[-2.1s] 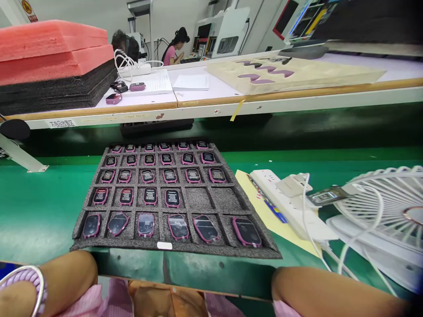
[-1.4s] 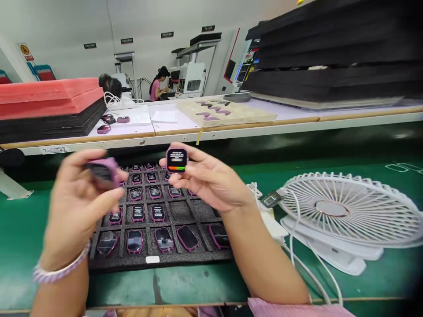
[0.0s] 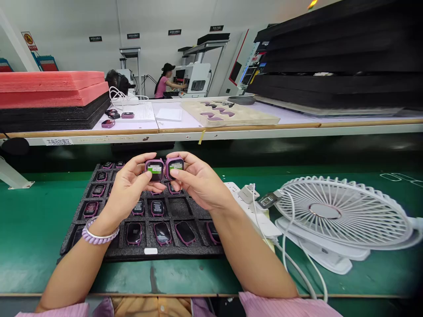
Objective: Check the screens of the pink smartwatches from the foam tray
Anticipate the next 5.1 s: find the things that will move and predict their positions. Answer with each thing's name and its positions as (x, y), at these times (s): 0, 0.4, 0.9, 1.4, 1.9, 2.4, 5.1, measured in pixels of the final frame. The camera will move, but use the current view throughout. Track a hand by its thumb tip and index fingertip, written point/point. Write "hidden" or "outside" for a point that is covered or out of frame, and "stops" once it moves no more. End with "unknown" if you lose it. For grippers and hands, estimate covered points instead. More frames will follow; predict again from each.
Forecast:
pink smartwatch: (154, 170) (151, 153) (148, 85) (150, 95) (148, 108) (147, 165) hidden
pink smartwatch: (175, 168) (170, 153) (176, 86) (180, 95) (177, 106) (166, 163) (212, 182)
left hand: (156, 172)/(155, 155) (148, 156)/(151, 137) (146, 107)/(149, 64) (158, 119)/(149, 73) (164, 126)/(149, 91) (157, 174)/(148, 152) unknown
right hand: (168, 172)/(167, 159) (171, 147)/(165, 142) (184, 54)/(170, 67) (179, 110)/(172, 76) (176, 122)/(169, 89) (167, 168)/(160, 152) (217, 184)/(210, 173)

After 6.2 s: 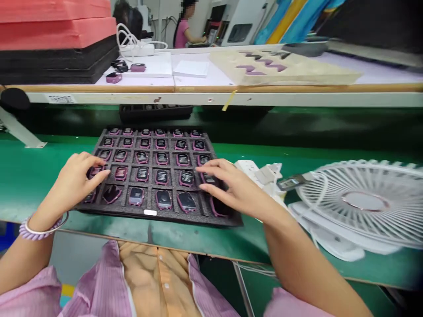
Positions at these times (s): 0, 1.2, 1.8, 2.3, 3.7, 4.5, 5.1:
pink smartwatch: (90, 194) (111, 137) (136, 132) (139, 135) (136, 134) (137, 134) (143, 130)
pink smartwatch: (112, 194) (163, 130) (171, 131) (166, 134) (166, 137) (164, 138) (168, 133)
left hand: (110, 174)/(106, 169) (127, 144)/(125, 127) (151, 137)/(146, 119) (150, 140)/(148, 118) (149, 137)/(145, 117) (153, 138)/(148, 117) (154, 124)/(146, 115)
right hand: (199, 184)/(191, 172) (157, 131)/(152, 124) (175, 131)/(164, 121) (170, 131)/(158, 130) (172, 138)/(160, 122) (171, 141)/(158, 125) (171, 128)/(163, 122)

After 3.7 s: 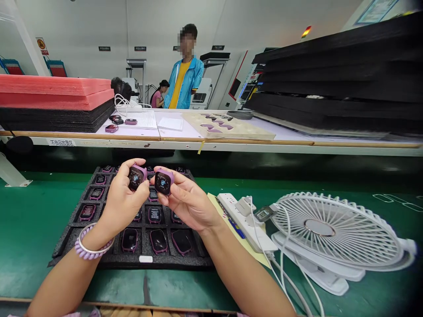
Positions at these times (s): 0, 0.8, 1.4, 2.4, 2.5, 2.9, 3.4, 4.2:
pink smartwatch: (137, 178) (138, 177) (142, 173) (146, 173) (142, 171) (138, 174) stops
pink smartwatch: (163, 182) (162, 184) (163, 177) (167, 174) (163, 174) (163, 178) (162, 176) (164, 179)
left hand: (148, 180)/(143, 163) (151, 181)/(146, 163) (152, 170)/(143, 159) (153, 176)/(146, 160) (154, 178)/(144, 160) (149, 179)/(146, 162) stops
right hand: (169, 185)/(157, 169) (169, 188)/(155, 171) (166, 173)/(158, 167) (167, 176)/(163, 164) (167, 175)/(161, 163) (164, 181)/(159, 165) stops

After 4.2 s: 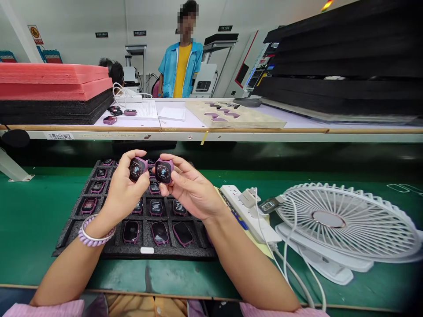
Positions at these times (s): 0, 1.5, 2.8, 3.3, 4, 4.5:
pink smartwatch: (137, 168) (139, 170) (147, 166) stops
left hand: (146, 173)/(144, 154) (150, 175)/(147, 156) (146, 161)/(145, 153) (151, 171)/(147, 158) (153, 174)/(147, 159) (156, 173)/(147, 161)

